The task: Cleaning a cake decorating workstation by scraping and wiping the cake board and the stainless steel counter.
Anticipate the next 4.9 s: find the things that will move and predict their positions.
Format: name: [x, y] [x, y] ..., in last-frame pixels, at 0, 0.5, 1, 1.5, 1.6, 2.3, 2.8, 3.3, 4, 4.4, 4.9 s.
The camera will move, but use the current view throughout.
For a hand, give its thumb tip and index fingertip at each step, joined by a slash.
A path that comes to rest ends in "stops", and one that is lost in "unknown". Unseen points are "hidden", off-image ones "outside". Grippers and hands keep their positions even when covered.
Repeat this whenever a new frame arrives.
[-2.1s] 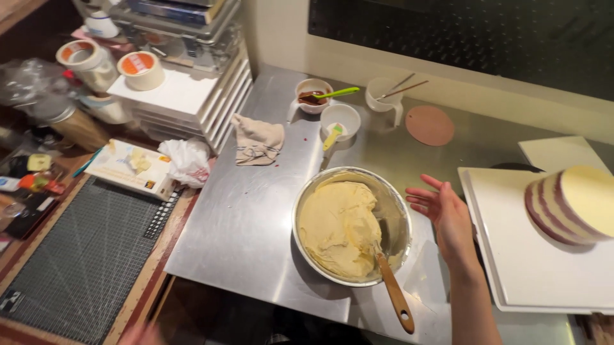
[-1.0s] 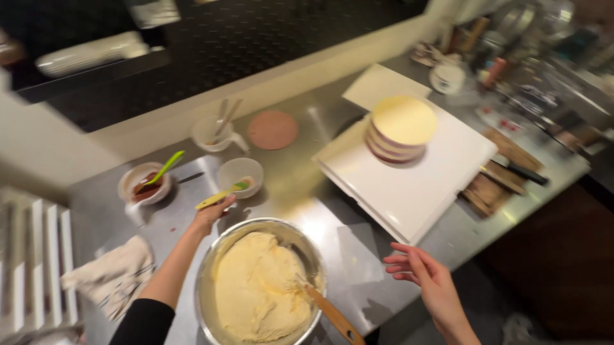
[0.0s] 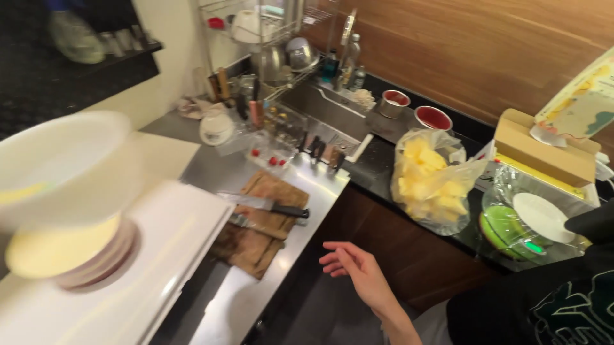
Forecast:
small translucent white bowl: [59, 168] [349, 84] [324, 149] [324, 146] [324, 146] [324, 146] [324, 146] [324, 146] [324, 146] [324, 146] hidden
yellow-handled silicone spatula: [21, 194] [326, 91] [332, 155] [339, 143] [339, 143] [339, 143] [339, 143] [339, 143] [339, 143] [339, 143] hidden
wood-handled palette knife: [255, 226] [255, 226] [255, 226] [255, 226] [255, 226] [253, 229] [333, 146] [343, 148] [336, 126] [336, 126] hidden
clear plastic strawberry box: [269, 156] [269, 156] [269, 156] [269, 156] [269, 156] [269, 156] [269, 156] [269, 156] [269, 156] [267, 148] [305, 166]
left hand: [114, 162]/[90, 179] [344, 99]/[340, 104] [339, 156]/[333, 161] [345, 119]/[342, 119] [362, 97]/[357, 94] [229, 293]/[236, 288] [243, 270]/[251, 268] [274, 201]/[276, 203] [266, 166]/[269, 173] [283, 163]/[274, 166] [301, 187]/[293, 187]
right hand: [339, 249]/[323, 245] [417, 171]/[403, 166] [394, 146]/[385, 144] [415, 124]/[404, 122] [406, 128]/[391, 128] [265, 242]/[262, 226] [335, 177]/[343, 167] [341, 154]/[346, 150] [284, 137]/[275, 132] [286, 142]/[278, 136] [282, 131]/[281, 143]

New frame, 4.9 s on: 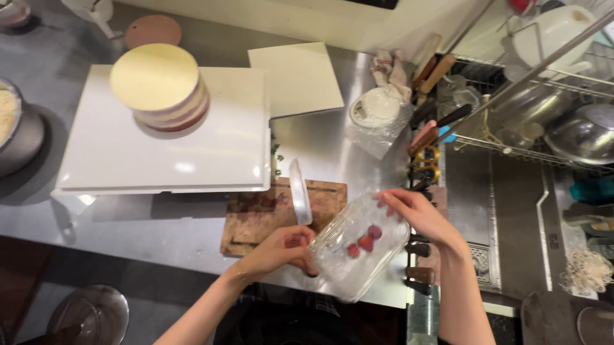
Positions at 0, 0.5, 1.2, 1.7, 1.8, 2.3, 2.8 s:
clear plastic strawberry box: [361, 245] [235, 341] [136, 329] [154, 290] [180, 290] [266, 251] [262, 254]
right-hinged grey fridge door: hidden hidden [269, 281] [292, 327] outside outside outside
left hand: [317, 259]/[315, 246] [181, 305]/[195, 302] [73, 328]/[89, 318] [116, 302]/[121, 301] [139, 300]/[143, 300] [238, 274]/[233, 274] [237, 283]/[234, 283]
right hand: [386, 192]/[375, 197] [279, 294]/[277, 306] [220, 273]/[229, 263] outside outside outside outside

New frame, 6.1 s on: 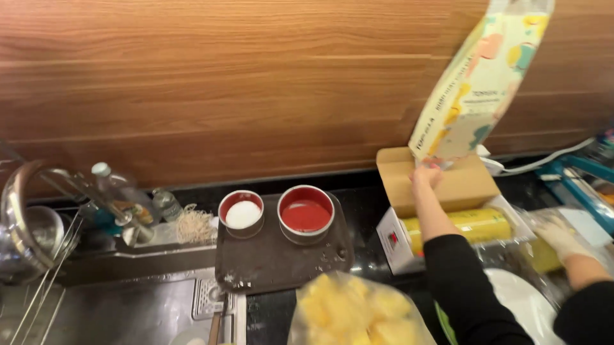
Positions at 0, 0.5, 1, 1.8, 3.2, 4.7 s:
right hand: [419, 165]/[428, 166] [420, 163]/[419, 162] [331, 276]/[325, 263] unknown

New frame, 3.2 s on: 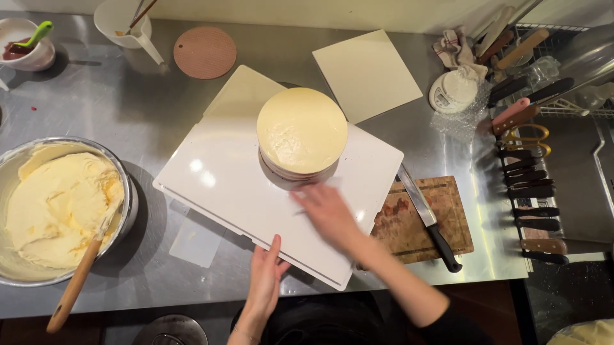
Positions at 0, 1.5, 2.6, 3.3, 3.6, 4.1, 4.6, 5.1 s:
white paper towel: [305, 196] [412, 161] [390, 160] [316, 196] [362, 153] [334, 177] [350, 142] [378, 136]
large white cake board: [278, 180] [274, 185] [271, 188] [264, 182] [262, 179] [258, 177] [254, 180] [247, 174]
round layered cake: [301, 134] [293, 138] [289, 144] [286, 148] [282, 150] [279, 151] [274, 152] [265, 150]
left hand: [271, 236]/[278, 230] [222, 222]/[226, 216] [206, 217]/[218, 214] [191, 202]/[202, 204] [186, 194]/[191, 197] [180, 199]/[167, 186] [239, 258]/[218, 261] [203, 244]/[183, 244]
right hand: [305, 207]/[296, 193] [388, 170]/[378, 158] [388, 168]/[375, 162] [317, 208]/[306, 204] [359, 154]/[346, 153] [328, 177]/[324, 177] [342, 150]/[341, 150] [354, 139]/[351, 151]

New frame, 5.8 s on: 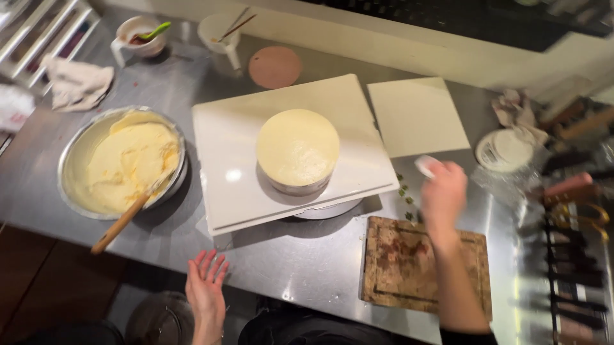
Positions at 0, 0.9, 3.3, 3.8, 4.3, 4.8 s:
white paper towel: [426, 167] [409, 212] stops
left-hinged grey fridge door: hidden [227, 285] [185, 313] [167, 287] hidden hidden
translucent plastic scraper: [217, 222] [217, 222] [217, 222] [217, 222] [233, 209] outside
left hand: [190, 264]/[206, 255] [281, 330]/[281, 312] outside [221, 294]/[219, 292] [218, 244]/[195, 220] [282, 277]/[277, 264]
right hand: [431, 169]/[433, 180] [299, 291]/[290, 285] [282, 327]/[274, 324] [314, 320]/[310, 312] [244, 207]/[253, 190] outside

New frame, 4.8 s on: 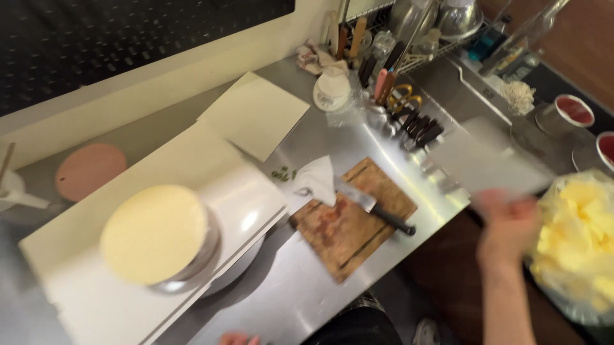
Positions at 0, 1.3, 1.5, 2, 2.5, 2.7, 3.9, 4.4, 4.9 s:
white paper towel: [315, 180] [368, 202] [363, 207] [307, 165] [324, 170] [325, 197] [246, 285] [281, 260] [249, 247]
large white cake board: [153, 244] [153, 244] [153, 244] [153, 244] [153, 244] [153, 244] [185, 241] [177, 251] [168, 248]
round layered cake: [160, 238] [160, 238] [160, 238] [160, 238] [160, 238] [160, 238] [198, 213] [196, 216] [192, 215]
green strawberry leaves: [282, 174] [288, 172] [287, 174] [293, 187] [304, 181] stops
left hand: [274, 328]/[261, 322] [315, 191]/[274, 162] [316, 195]/[288, 165] [296, 185]/[287, 178] [324, 203]/[312, 201] [323, 208]/[320, 201] outside/[211, 340] [205, 343]/[220, 340] outside/[161, 344]
right hand: [486, 192]/[510, 205] [387, 191]/[371, 176] [386, 210]/[365, 189] [320, 159]/[313, 154] [328, 166]/[319, 155] [331, 198]/[332, 192] [249, 289]/[248, 288] [290, 263]/[282, 262] [245, 254]/[238, 254]

